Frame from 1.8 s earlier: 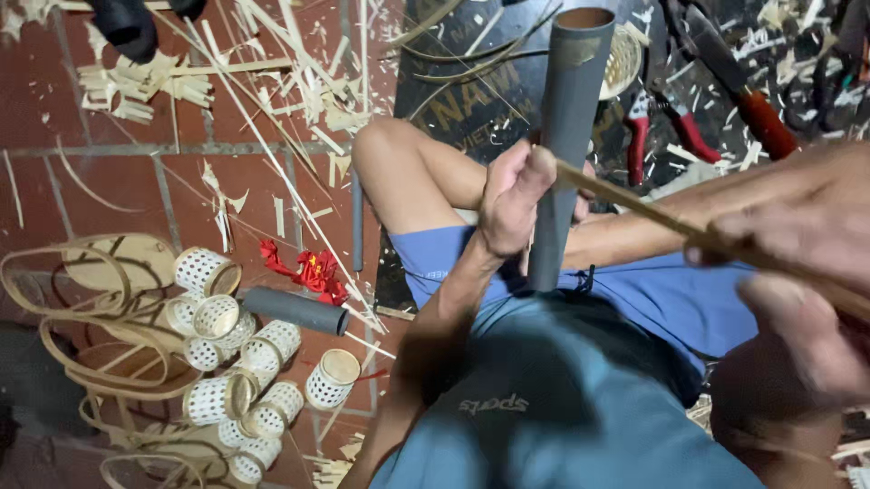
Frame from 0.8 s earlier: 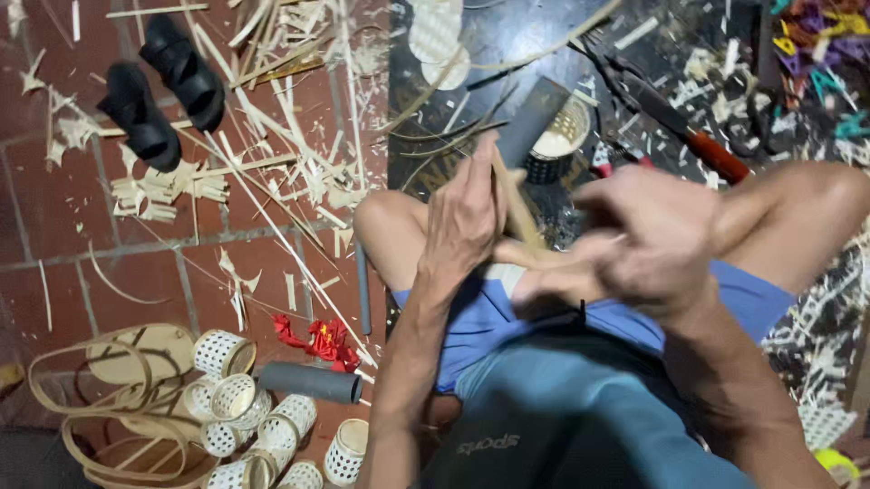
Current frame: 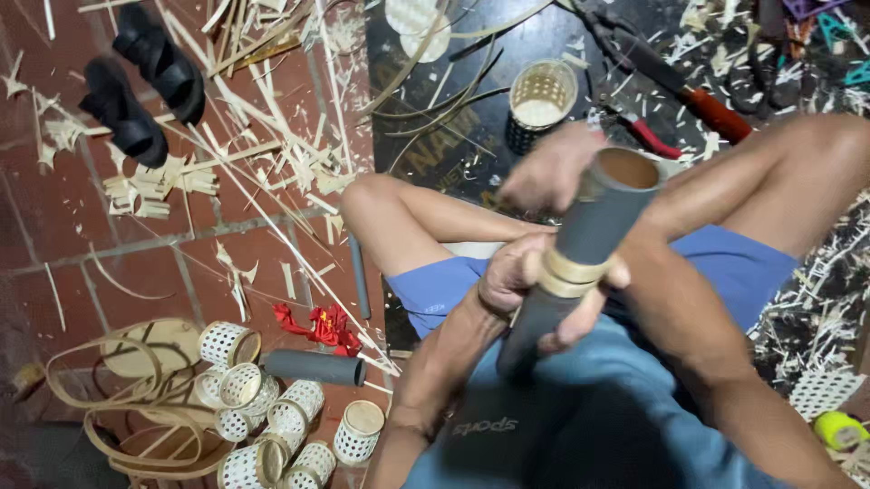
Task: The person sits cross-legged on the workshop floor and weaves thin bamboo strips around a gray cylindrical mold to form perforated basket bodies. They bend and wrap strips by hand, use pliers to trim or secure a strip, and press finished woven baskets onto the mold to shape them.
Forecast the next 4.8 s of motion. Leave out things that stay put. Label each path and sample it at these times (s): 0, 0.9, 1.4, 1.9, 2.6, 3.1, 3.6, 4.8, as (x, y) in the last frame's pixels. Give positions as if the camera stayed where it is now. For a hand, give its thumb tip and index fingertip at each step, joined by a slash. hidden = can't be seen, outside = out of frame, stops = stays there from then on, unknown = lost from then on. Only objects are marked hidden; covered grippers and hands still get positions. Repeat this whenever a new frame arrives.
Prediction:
gray plastic pipe mold: (574, 265) (528, 177) (524, 217) (404, 221) (311, 182) (316, 206) stops
coiled bamboo strip: (571, 272) (536, 164) (527, 212) (409, 211) hidden hidden outside hidden
curved bamboo strip: (449, 103) (449, 103) (449, 103) (449, 103) (449, 103) (449, 103) outside (518, 147)
left hand: (532, 267)/(608, 268) (528, 194)/(519, 152) (516, 220)/(530, 196) (411, 209)/(382, 173) (331, 184)/(295, 168) (430, 134)/(414, 95) (460, 41)/(462, 34) (423, 139)/(435, 126)
right hand: (565, 181)/(535, 179) (548, 165)/(537, 101) (515, 190)/(512, 169) (429, 217)/(421, 197) (522, 25)/(516, 13) (546, 21)/(541, 15) outside (665, 114)/(643, 114)

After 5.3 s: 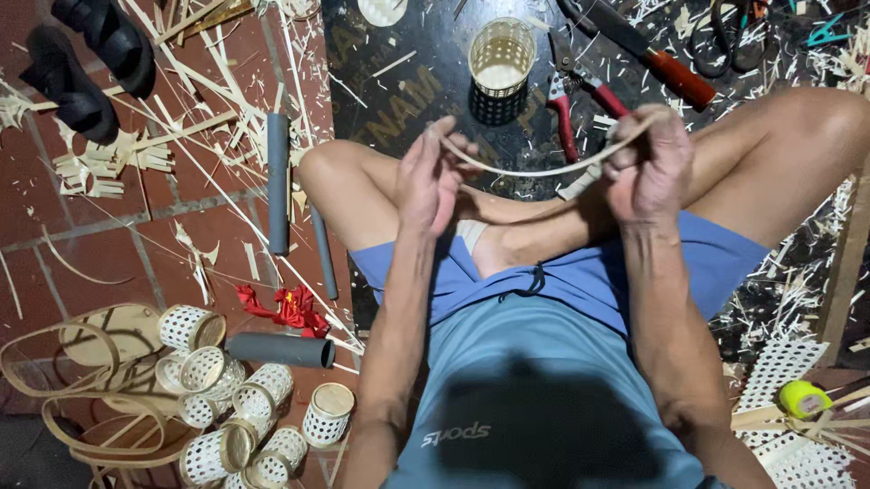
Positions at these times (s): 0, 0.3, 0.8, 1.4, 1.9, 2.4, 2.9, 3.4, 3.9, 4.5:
curved bamboo strip: (544, 173) (692, 135) (612, 143) (576, 105) (525, 106) (491, 79) (488, 85) (492, 86) (497, 87) (495, 95)
small woven bamboo basket: (502, 60) (503, 62) (496, 109) (496, 109) (496, 109) (497, 109) (493, 115) (497, 117) (502, 116) (501, 124)
left hand: (432, 132)/(449, 123) (485, 62)/(470, 56) (487, 78)/(482, 60) (459, 93)/(462, 77) (426, 118)/(435, 102) (491, 149)/(499, 134) (494, 143)/(497, 136) (490, 151)/(492, 128) (493, 151)/(491, 125) (486, 157)/(487, 143)
right hand: (671, 115)/(646, 115) (790, 119)/(754, 124) (729, 110)/(701, 111) (711, 72)/(675, 82) (629, 56)/(604, 65) (528, 150)/(526, 137) (525, 152)/(526, 138) (521, 153)/(522, 138) (511, 147)/(514, 137) (522, 156)/(514, 140)

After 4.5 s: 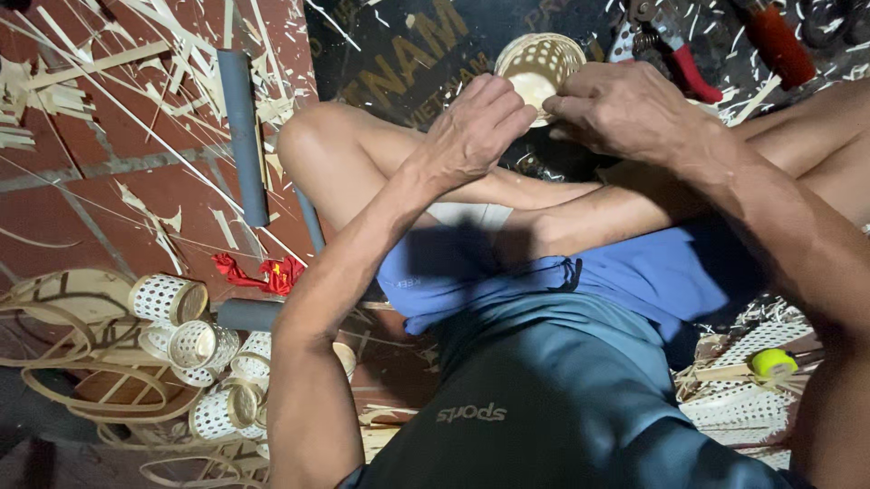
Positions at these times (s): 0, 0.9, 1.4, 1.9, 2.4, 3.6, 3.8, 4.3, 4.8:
curved bamboo strip: (540, 38) (550, 99) (549, 116) (517, 93) (505, 93) (514, 97) (511, 104) (516, 103) (541, 94)
small woven bamboo basket: (538, 75) (547, 109) (546, 153) (517, 121) (515, 126) (516, 124) (512, 127) (516, 127) (522, 135)
left hand: (522, 133)/(526, 117) (508, 215)/(535, 176) (523, 241)/(543, 207) (507, 181)/(515, 163) (506, 174)/(509, 166) (507, 173)/(512, 161) (507, 175)/(510, 165) (501, 182)/(514, 162) (513, 183)/(512, 174)
right hand: (565, 129)/(557, 107) (584, 183)/(571, 174) (582, 219)/(566, 203) (540, 169)/(542, 159) (533, 109)/(539, 80) (539, 168)/(543, 158) (540, 171)/(544, 160) (528, 180)/(541, 167) (577, 150)/(574, 129)

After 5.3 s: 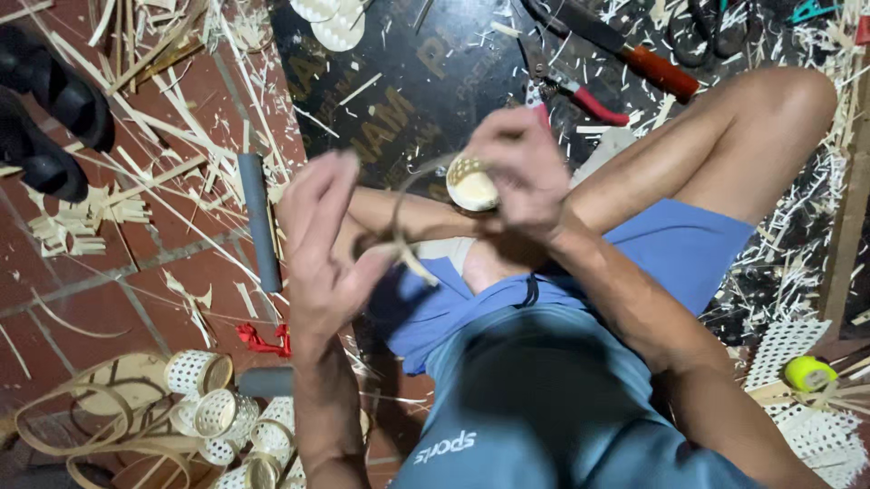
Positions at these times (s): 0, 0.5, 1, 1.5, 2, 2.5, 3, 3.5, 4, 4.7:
curved bamboo strip: (415, 183) (438, 161) (451, 148) (470, 158) (468, 165) (363, 172) (423, 152) (465, 140) (483, 138) (488, 136)
small woven bamboo basket: (473, 183) (473, 183) (473, 183) (473, 183) (473, 183) (473, 183) (467, 175) (479, 173) (485, 169) (493, 167)
red-handled pruning shears: (560, 92) (539, 87) (546, 162) (525, 216) (523, 223) (527, 77) (535, 120) stops
left hand: (410, 240)/(386, 191) (443, 175)/(441, 145) (457, 162)/(442, 133) (473, 169)/(460, 148) (473, 175)/(459, 153) (367, 177)/(353, 153) (434, 154)/(428, 144) (472, 148)/(459, 142) (470, 182)/(457, 167) (469, 179)/(455, 169)
right hand: (490, 167)/(479, 147) (533, 131)/(563, 61) (539, 201)/(538, 175) (510, 256)/(517, 211) (517, 255)/(518, 213) (544, 96)/(554, 36) (500, 146)/(497, 127) (496, 143)/(502, 130) (519, 164)/(528, 159) (519, 165)/(536, 155)

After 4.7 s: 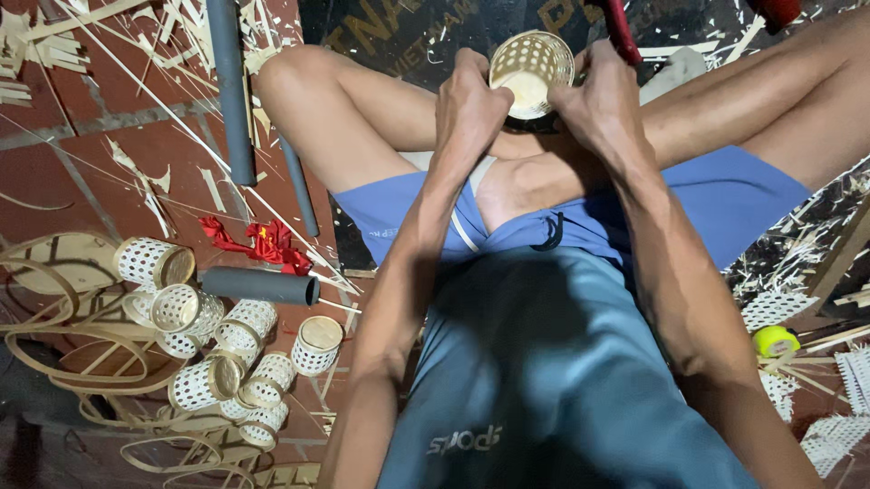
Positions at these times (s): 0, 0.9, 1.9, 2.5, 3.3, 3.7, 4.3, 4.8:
curved bamboo strip: (462, 228) (490, 124) (529, 43) (524, 44) (517, 43) (518, 42) (521, 44) (530, 51)
left hand: (498, 88)/(482, 73) (322, 40)/(350, 13) (518, 140)/(526, 121) (522, 120)/(529, 108) (511, 126)/(515, 113) (512, 125)/(509, 121) (510, 124)/(509, 118) (509, 126)/(504, 124)
right hand: (560, 81)/(581, 72) (623, 98)/(606, 83) (575, 141)/(556, 123) (568, 139)/(556, 123) (563, 136)/(549, 120) (546, 140)/(539, 123) (541, 122)/(530, 103) (549, 121)/(543, 109)

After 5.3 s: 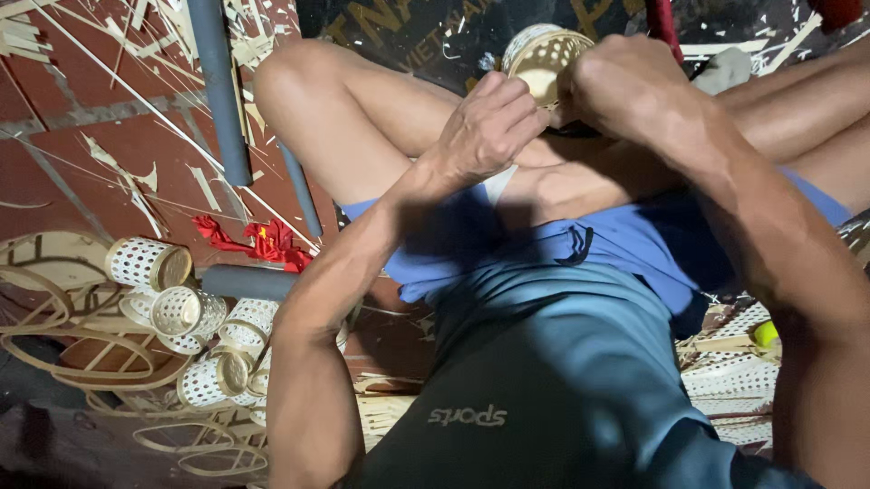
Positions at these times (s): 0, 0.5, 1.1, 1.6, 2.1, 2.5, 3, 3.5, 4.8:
curved bamboo strip: (551, 35) (547, 34) (556, 73) (542, 106) (539, 113) (546, 105) (599, 162) (608, 185) (571, 89)
small woven bamboo basket: (546, 65) (546, 66) (557, 111) (542, 131) (539, 135) (544, 135) (592, 221) (601, 247) (549, 132)
left hand: (534, 133)/(546, 116) (528, 130)/(544, 114) (518, 188)/(542, 156) (520, 214)/(532, 189) (535, 206)/(527, 196) (542, 227)/(553, 210) (509, 289)/(523, 275) (520, 325)/(525, 305) (530, 129)/(544, 74)
right hand: (580, 105)/(587, 96) (578, 123)/(569, 111) (610, 171)/(620, 151) (614, 198)/(627, 168) (620, 202)/(627, 170) (612, 209)/(584, 184) (654, 304)/(618, 268) (677, 332)/(652, 303) (588, 99)/(629, 108)

